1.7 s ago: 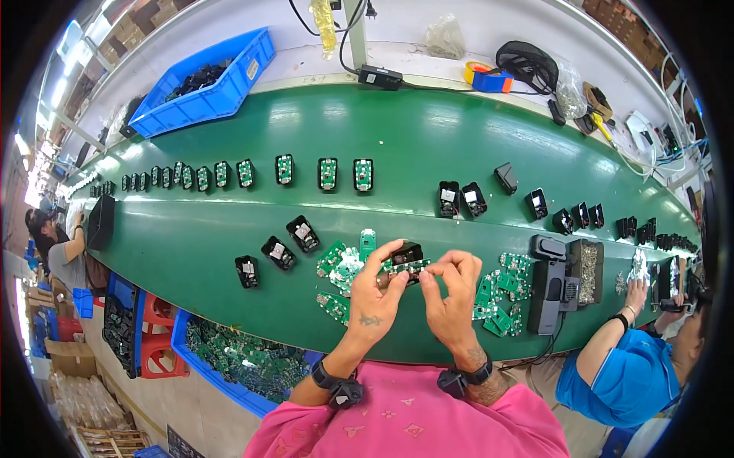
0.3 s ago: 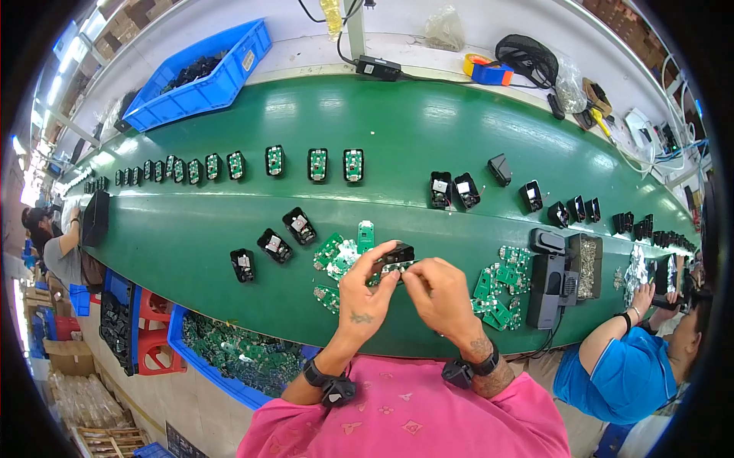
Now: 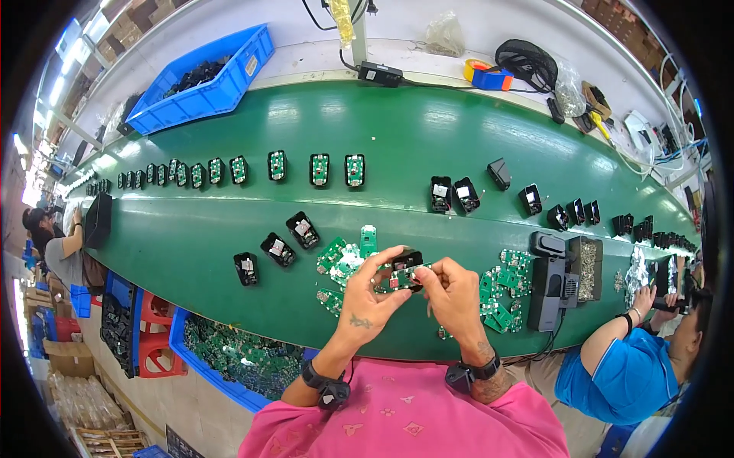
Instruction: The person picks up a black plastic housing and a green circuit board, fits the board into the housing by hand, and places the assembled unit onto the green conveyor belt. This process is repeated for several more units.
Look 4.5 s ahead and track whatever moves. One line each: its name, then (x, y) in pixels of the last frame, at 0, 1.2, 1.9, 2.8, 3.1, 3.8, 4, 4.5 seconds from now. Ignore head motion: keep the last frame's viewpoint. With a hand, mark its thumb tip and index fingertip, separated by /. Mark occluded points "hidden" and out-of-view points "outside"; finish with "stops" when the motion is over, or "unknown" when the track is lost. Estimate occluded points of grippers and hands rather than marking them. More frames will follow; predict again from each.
black plastic housing: (407, 266) (425, 275) (424, 270) (390, 181) stops
green circuit board: (404, 278) (424, 279) (424, 273) (390, 181) stops
black plastic housing: (440, 195) (440, 195) (440, 195) (432, 194) (426, 226) (425, 260) (428, 272) (434, 277)
green circuit board: hidden hidden hidden (491, 290) (505, 308) (434, 294) (453, 306) (441, 299)
left hand: (407, 290)/(401, 248) (408, 290)/(420, 251) (415, 262)/(418, 245) (436, 209)/(429, 166) (427, 250)/(431, 218) (428, 278)/(431, 272) (431, 298)/(431, 270) (436, 303)/(439, 289)
right hand: (419, 273)/(425, 278) (427, 277)/(436, 289) (427, 267)/(425, 240) (486, 304)/(496, 278) (518, 279)/(518, 281) (457, 289)/(453, 283) (471, 293)/(465, 293) (461, 293)/(452, 294)

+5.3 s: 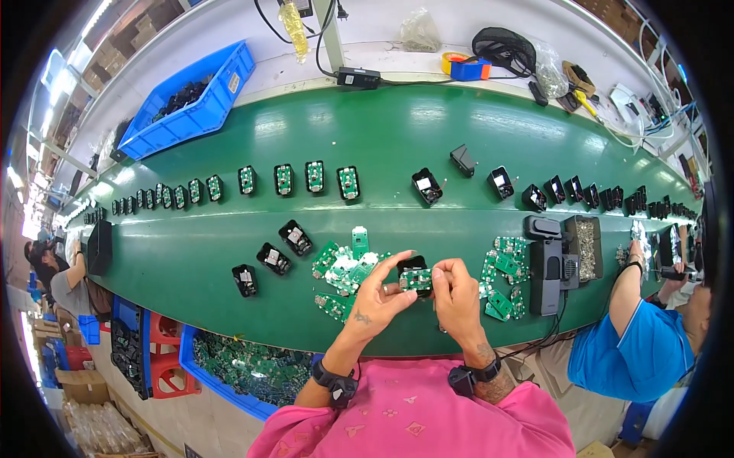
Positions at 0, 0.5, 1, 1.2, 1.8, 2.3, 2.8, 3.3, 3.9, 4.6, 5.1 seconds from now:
black plastic housing: (413, 274) (417, 280) (422, 286) (418, 266) (440, 258) (430, 253) (441, 269) (437, 274) (431, 259) (426, 260) (424, 261)
green circuit board: (416, 279) (412, 275) (416, 278) (421, 267) (445, 274) (444, 262) (445, 271) (442, 293) (432, 270) (431, 269) (426, 262)
left hand: (414, 295)/(410, 254) (415, 286)/(416, 258) (420, 290)/(423, 262) (416, 280)/(415, 250) (428, 285)/(444, 257) (425, 279)/(443, 254) (432, 286)/(444, 251) (426, 292)/(441, 257) (422, 275)/(425, 241) (419, 271)/(422, 239) (418, 260)/(419, 242)
right hand: (437, 271)/(436, 272) (417, 285)/(413, 274) (417, 288)/(413, 280) (430, 275)/(432, 270) (449, 289)/(455, 287) (444, 277)/(447, 277) (459, 274)/(457, 274) (455, 286)/(464, 301) (448, 266)/(453, 280) (445, 262)/(449, 274) (437, 257)/(436, 250)

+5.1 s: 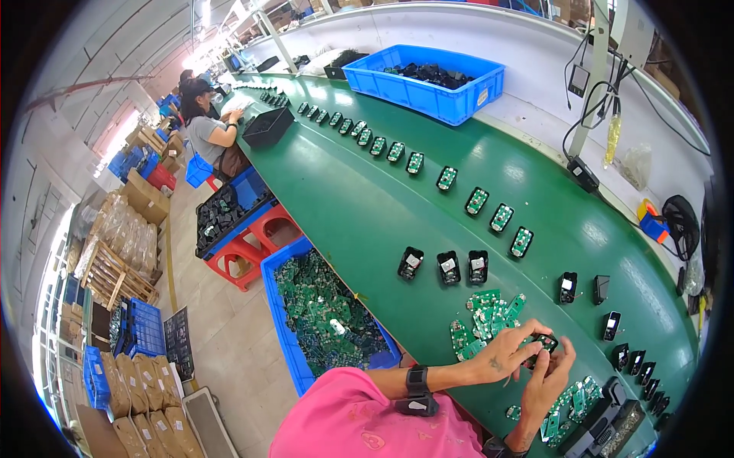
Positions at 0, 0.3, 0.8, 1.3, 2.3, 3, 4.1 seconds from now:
black plastic housing: (541, 348) (547, 354) (525, 342) (532, 254) stops
green circuit board: (541, 349) (547, 355) (523, 344) (531, 254) stops
black plastic housing: (568, 287) (568, 287) (568, 287) (568, 287) (549, 360) stops
left hand: (538, 344)/(547, 331) (545, 351)/(554, 337) (528, 339)/(538, 324) (540, 247)/(540, 219) (520, 380)/(545, 364) (528, 381)/(538, 368) (531, 374)/(541, 351)
right hand: (547, 352)/(549, 347) (553, 359)/(564, 338) (534, 345)/(547, 328) (575, 392)/(581, 385) (544, 381)/(545, 379) (547, 386)/(543, 381) (538, 382)/(544, 375)

